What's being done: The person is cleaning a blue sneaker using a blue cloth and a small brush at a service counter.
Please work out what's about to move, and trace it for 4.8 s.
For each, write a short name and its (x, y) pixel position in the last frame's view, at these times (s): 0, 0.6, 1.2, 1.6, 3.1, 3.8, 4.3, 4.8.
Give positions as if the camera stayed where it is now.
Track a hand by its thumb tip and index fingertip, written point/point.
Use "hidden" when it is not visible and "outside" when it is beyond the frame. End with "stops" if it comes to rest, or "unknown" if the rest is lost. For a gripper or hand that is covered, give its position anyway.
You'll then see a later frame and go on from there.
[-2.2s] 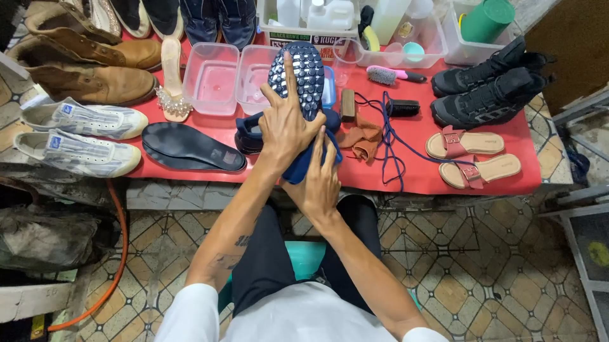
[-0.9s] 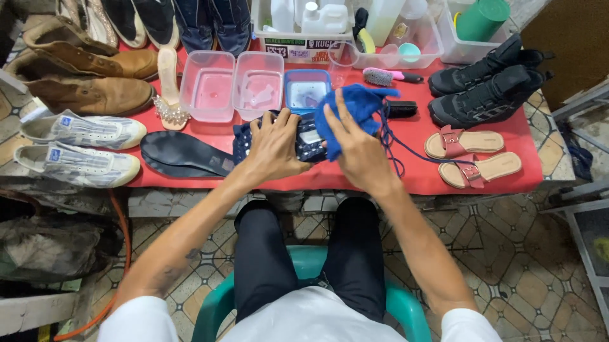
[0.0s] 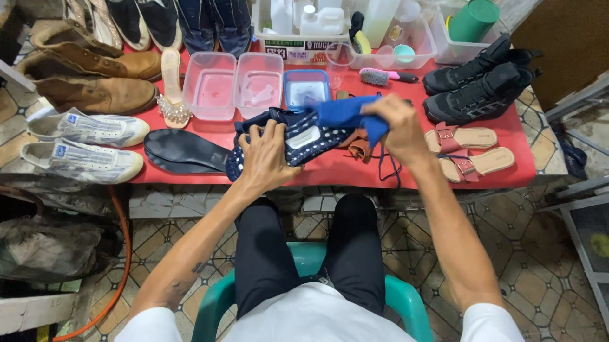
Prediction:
navy blue knit sneaker: (295, 143) (293, 144) (291, 143) (289, 145) (299, 130) (299, 169) (297, 168) (279, 171)
blue cloth: (350, 114) (319, 120) (355, 105) (344, 119) (313, 154) (312, 142) (316, 158) (358, 155)
left hand: (297, 172)/(283, 130) (301, 167)/(280, 128) (292, 169)/(279, 131) (290, 173)/(280, 132) (300, 163)/(280, 127) (301, 189)/(306, 141) (299, 197)/(316, 143) (311, 200)/(333, 144)
right hand: (366, 121)/(362, 112) (333, 122)/(325, 97) (377, 112)/(362, 98) (354, 123)/(344, 108) (308, 160)/(305, 142) (326, 155)/(310, 147) (312, 210)/(313, 159) (316, 202)/(318, 164)

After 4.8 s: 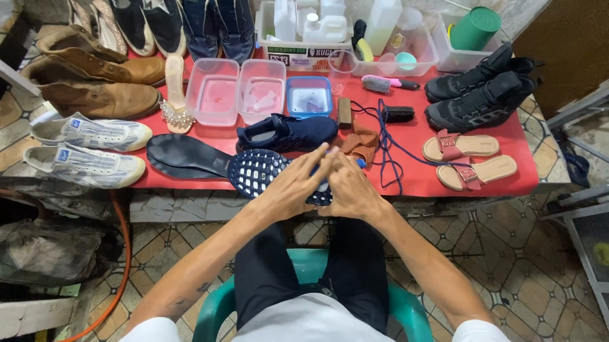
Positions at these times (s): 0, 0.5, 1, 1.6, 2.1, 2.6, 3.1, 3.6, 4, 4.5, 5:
navy blue knit sneaker: (281, 178) (303, 171) (303, 144) (311, 152) (309, 155) (307, 155) (301, 148) (303, 159) (296, 177) (296, 181) (309, 176)
blue cloth: (360, 162) (332, 176) (323, 165) (330, 173) (335, 169) (345, 154) (326, 174) (340, 129) (324, 154) (317, 160) (311, 160)
left hand: (313, 207)/(336, 152) (305, 196)/(296, 150) (313, 156)/(288, 139) (329, 191)/(294, 129) (315, 188)/(287, 137) (313, 189)/(283, 140) (309, 183)/(278, 135) (308, 194)/(289, 142) (305, 206)/(291, 158) (301, 202)/(291, 164) (315, 204)/(301, 161)
right hand: (317, 209)/(320, 171) (336, 212)/(332, 158) (308, 188)/(326, 158) (332, 163)/(328, 160) (338, 151)/(337, 147) (346, 144)/(352, 130) (323, 164)/(331, 146) (331, 170)/(309, 156) (313, 174)/(307, 158) (322, 181)/(307, 150) (324, 172)/(300, 157)

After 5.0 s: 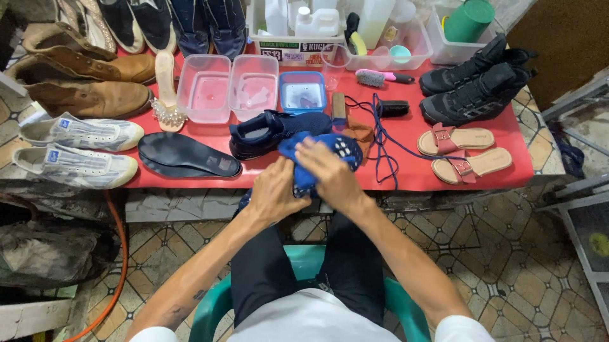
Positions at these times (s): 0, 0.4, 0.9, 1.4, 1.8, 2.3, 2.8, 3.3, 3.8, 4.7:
navy blue knit sneaker: (303, 173) (300, 173) (295, 160) (295, 148) (301, 148) (302, 164) (299, 144) (291, 153) (296, 167) (277, 135)
blue cloth: (304, 157) (348, 141) (340, 141) (305, 161) (313, 156) (316, 161) (369, 124) (368, 126) (316, 121) (331, 173)
left hand: (310, 201)/(295, 158) (295, 202)/(287, 154) (295, 187)/(281, 138) (289, 179)/(280, 134) (295, 184)/(285, 136) (291, 179)/(293, 139) (301, 168)/(271, 118) (280, 157)/(271, 125) (270, 138)/(310, 150) (244, 115)/(284, 116)
right hand: (318, 168)/(294, 153) (361, 145)/(346, 126) (364, 158)/(339, 144) (317, 197)/(284, 180) (315, 179)/(291, 170) (308, 181)/(294, 186) (376, 126)/(367, 109) (391, 114)/(388, 110) (318, 125)/(308, 95) (312, 155)/(333, 178)

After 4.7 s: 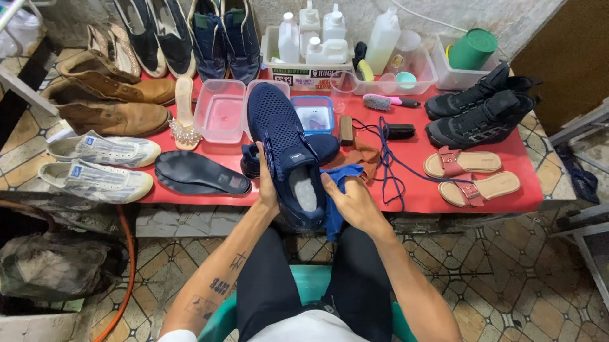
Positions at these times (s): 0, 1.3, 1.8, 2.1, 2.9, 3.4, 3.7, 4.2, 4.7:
navy blue knit sneaker: (287, 157) (293, 165) (316, 179) (330, 201) (312, 195) (293, 195) (300, 213) (293, 214) (297, 160)
blue cloth: (339, 195) (329, 205) (344, 166) (348, 164) (344, 165) (352, 189) (331, 223) (324, 222) (330, 147)
left hand: (257, 138)/(295, 139) (274, 171)/(262, 157) (287, 169)/(298, 159) (324, 183)/(314, 165) (292, 173)/(310, 171) (267, 176)/(303, 175) (278, 191)/(311, 192) (278, 193)/(308, 189) (274, 137)/(305, 143)
right hand: (320, 177)/(341, 200) (342, 175)/(321, 176) (372, 154)/(340, 169) (354, 154)/(354, 136) (358, 153)/(346, 167) (375, 172)/(357, 170) (333, 177)/(324, 196) (326, 174)/(328, 177) (383, 155)/(392, 154)

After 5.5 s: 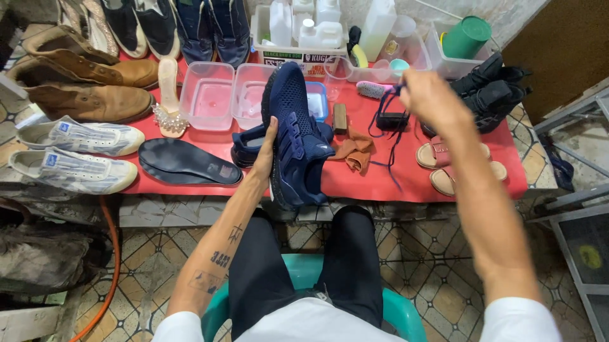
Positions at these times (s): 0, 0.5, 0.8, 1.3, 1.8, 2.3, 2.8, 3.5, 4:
navy blue knit sneaker: (295, 138) (293, 149) (292, 154) (283, 140) (287, 186) (306, 160) (400, 173) (388, 165) (390, 181)
blue cloth: (325, 132) (319, 135) (313, 133) (305, 130) (306, 148) (306, 163) (307, 179) (309, 162) (284, 161)
navy blue shoelaces: (390, 128) (291, 137) (236, 142) (151, 150) (180, 160) stops
left hand: (277, 114)/(311, 123) (277, 127)/(306, 134) (274, 133)/(300, 137) (264, 143)/(283, 143) (268, 138)/(285, 137) (284, 136)/(315, 139) (309, 154)/(306, 155) (310, 153)/(310, 151) (288, 140)/(283, 131)

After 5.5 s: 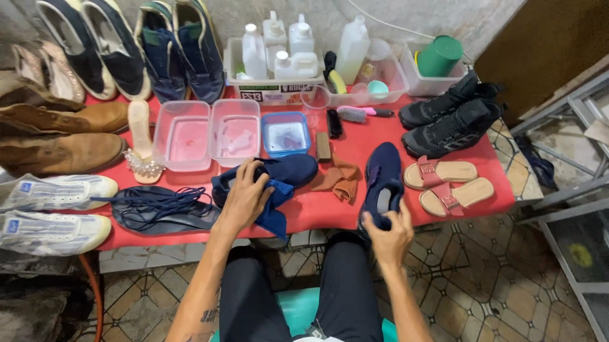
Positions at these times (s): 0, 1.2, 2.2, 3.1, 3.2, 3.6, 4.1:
blue cloth: (271, 199) (287, 216) (270, 201) (300, 205) (296, 210) (297, 203) (302, 208)
left hand: (273, 187)/(265, 182) (291, 194)/(287, 189) (231, 180)/(236, 184) (264, 214)/(265, 204) (257, 195)/(276, 200) (268, 199)/(247, 180) (271, 210)/(251, 177)
right hand: (367, 213)/(384, 210) (282, 210)/(288, 190) (306, 193)/(309, 188) (316, 179)/(312, 186) (318, 180)/(309, 189) (320, 195)/(322, 193) (331, 196)/(341, 176)

